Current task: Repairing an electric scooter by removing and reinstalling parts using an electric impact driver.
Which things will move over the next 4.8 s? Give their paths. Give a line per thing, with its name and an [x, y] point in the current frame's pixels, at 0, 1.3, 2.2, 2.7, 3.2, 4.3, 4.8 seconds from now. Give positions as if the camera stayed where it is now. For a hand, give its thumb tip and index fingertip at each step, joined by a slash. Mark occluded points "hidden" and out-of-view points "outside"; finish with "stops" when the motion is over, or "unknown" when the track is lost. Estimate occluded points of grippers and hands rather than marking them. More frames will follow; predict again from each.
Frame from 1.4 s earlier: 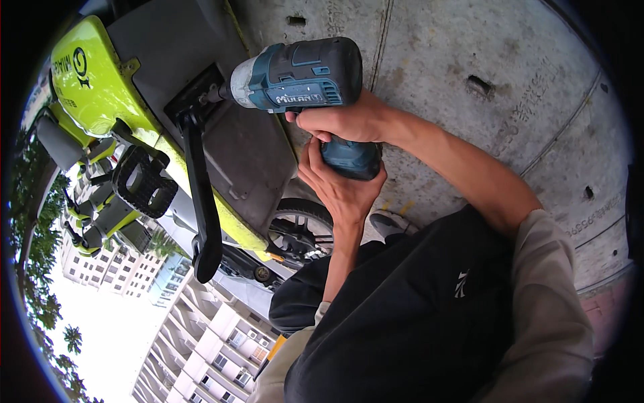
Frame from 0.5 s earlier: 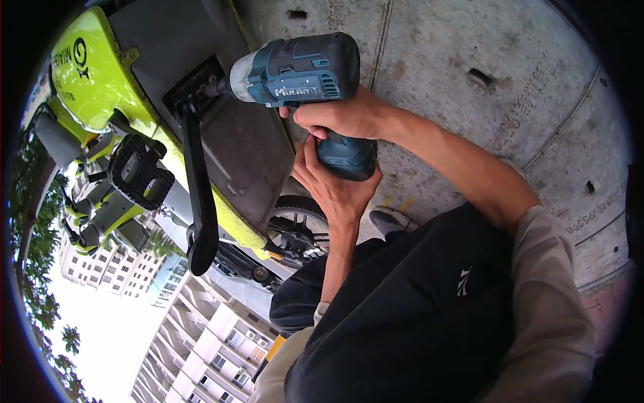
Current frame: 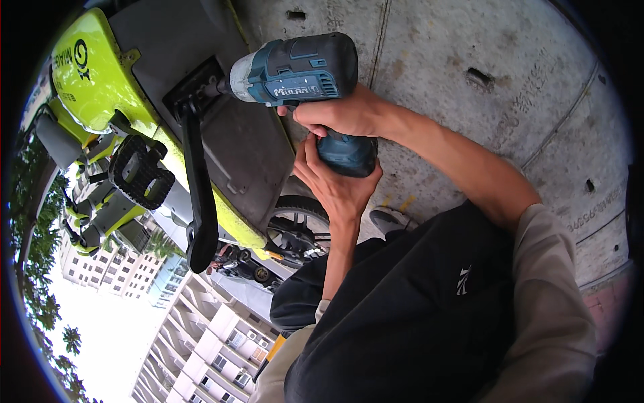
left hand: [371, 154]/[310, 135] [367, 154]/[305, 134] [362, 151]/[305, 131] [365, 162]/[313, 137] [353, 164]/[302, 137] [361, 164]/[313, 135] [355, 159]/[308, 131]
right hand: [300, 119]/[289, 117] [292, 119]/[283, 116] [284, 119]/[283, 116] [303, 120]/[288, 116] [292, 119]/[278, 116] [307, 117]/[291, 111] [298, 107]/[284, 105]

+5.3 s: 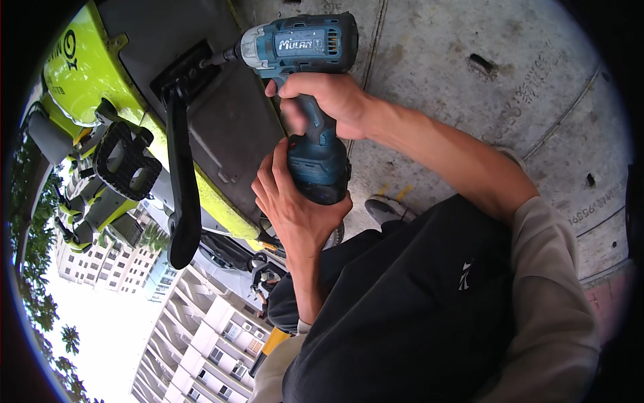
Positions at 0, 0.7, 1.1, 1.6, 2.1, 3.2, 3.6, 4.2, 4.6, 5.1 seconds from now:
teal cordless impact driver: [305, 81] [296, 91] [304, 87] [335, 98] [535, 149] hidden hidden hidden hidden hidden
left hand: [336, 188]/[286, 140] [322, 210]/[273, 154] [333, 199]/[285, 150] [357, 197]/[311, 156] [448, 200]/[426, 146] unknown
right hand: [280, 94]/[270, 96] [265, 95]/[265, 99] [274, 95]/[272, 98] [298, 106]/[296, 110] [510, 174]/[504, 180] unknown

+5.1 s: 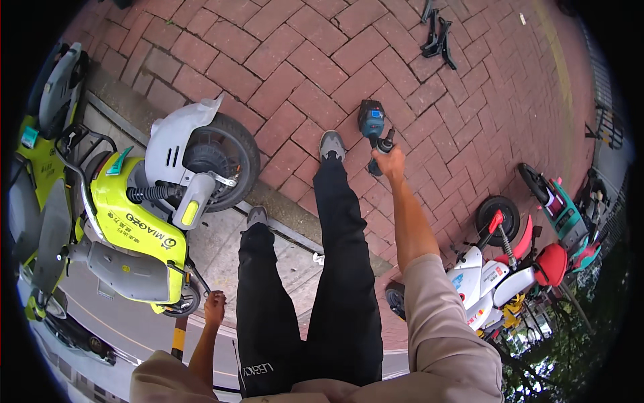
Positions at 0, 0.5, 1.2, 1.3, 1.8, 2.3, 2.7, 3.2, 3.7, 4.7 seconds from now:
teal cordless impact driver: [376, 131] [376, 117] [366, 109] [362, 119] [365, 142] stops
lime scooter with silver seat cover: [146, 237] [146, 237] [146, 237] [146, 237] [146, 237] [146, 237] [146, 237] [146, 237] [146, 237] [149, 270]
left hand: [225, 296]/[225, 293] [261, 308]/[260, 304] [271, 315]/[269, 311] [269, 312]/[264, 306] [175, 374]/[176, 338] [249, 364]/[241, 356] [329, 367]/[334, 362] [230, 383]/[232, 381] [217, 375]/[218, 372] [133, 362]/[135, 357]
right hand: [376, 153]/[391, 149] [379, 131]/[393, 125] [377, 129]/[389, 107] [373, 153]/[379, 133] unknown

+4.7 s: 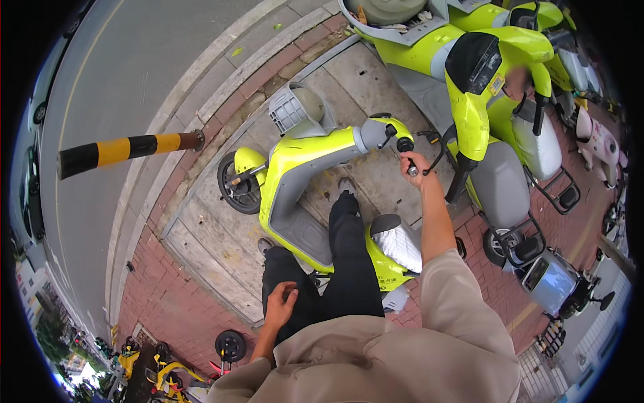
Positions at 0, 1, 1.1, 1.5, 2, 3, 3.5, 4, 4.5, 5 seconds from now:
lime scooter with silver seat cover: [327, 232] [267, 262] [266, 262] [261, 281] [268, 299] [276, 289] [278, 289] [285, 295] [299, 310] [302, 310]
left hand: [296, 291]/[294, 284] [232, 340]/[248, 348] [243, 343]/[255, 347] [241, 369]/[243, 365] [176, 358]/[180, 352] [167, 340]/[164, 340] [208, 354]/[208, 357] [217, 360]/[215, 361] [273, 377]/[274, 379] [274, 383]/[277, 385]
right hand: [402, 152]/[404, 155] [234, 348]/[238, 349] [229, 351]/[235, 351] [220, 364]/[221, 364] [222, 390]/[224, 386] [343, 383]/[351, 376] [353, 378]/[354, 374] [356, 379]/[356, 374] [387, 368]/[391, 367] [388, 374]/[387, 371]

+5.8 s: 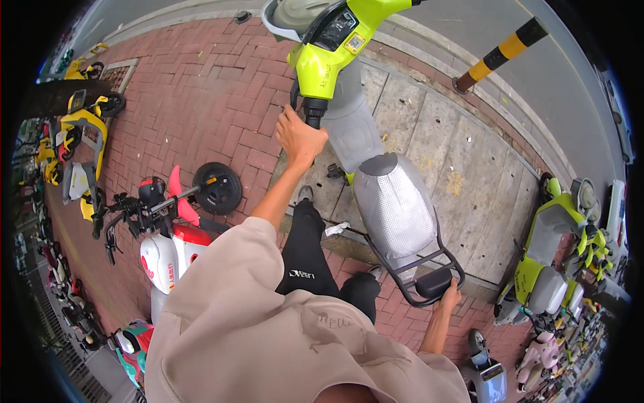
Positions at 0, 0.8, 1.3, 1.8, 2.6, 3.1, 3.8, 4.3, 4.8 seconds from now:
lime scooter with silver seat cover: [372, 156] [354, 159] [346, 120] [301, 55] [276, 53] [266, 61] [287, 82] [288, 90] [283, 95]
left hand: [317, 127]/[285, 105] [219, 113]/[213, 83] [223, 49]/[214, 32] [194, 13]/[189, 11] [200, 32]/[191, 32] [200, 21]/[198, 18] [223, 123]/[219, 110] [203, 155]/[205, 140] [220, 161]/[217, 148]
right hand: [456, 277]/[450, 276] [399, 276]/[388, 266] [399, 173]/[386, 169] [339, 89]/[327, 88] [286, 96]/[286, 93] [207, 116]/[194, 114] [238, 143]/[227, 139] [352, 281]/[351, 281] [312, 324]/[312, 325]

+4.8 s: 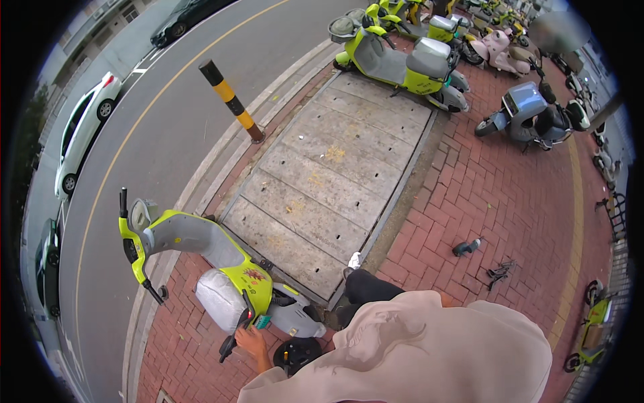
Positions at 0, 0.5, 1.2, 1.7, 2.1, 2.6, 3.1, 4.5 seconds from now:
lime scooter with silver seat cover: [229, 277] [206, 195] stops
lime scooter with gray seat: [408, 69] [408, 69] [408, 69] [408, 69] [408, 69] [407, 67] [430, 82] [381, 97]
left hand: [254, 327]/[245, 326] [337, 277]/[330, 280] [386, 137]/[383, 140] [408, 72]/[406, 73] [390, 57]/[383, 60] [391, 52]/[390, 53] [435, 79]/[436, 78] [386, 98]/[388, 99]
right hand: [423, 291]/[426, 291] [441, 239]/[442, 242] [470, 174]/[469, 178] [463, 105]/[461, 108] [454, 64]/[456, 70] [457, 61]/[459, 68] [482, 72]/[484, 78] [426, 60]/[427, 64]

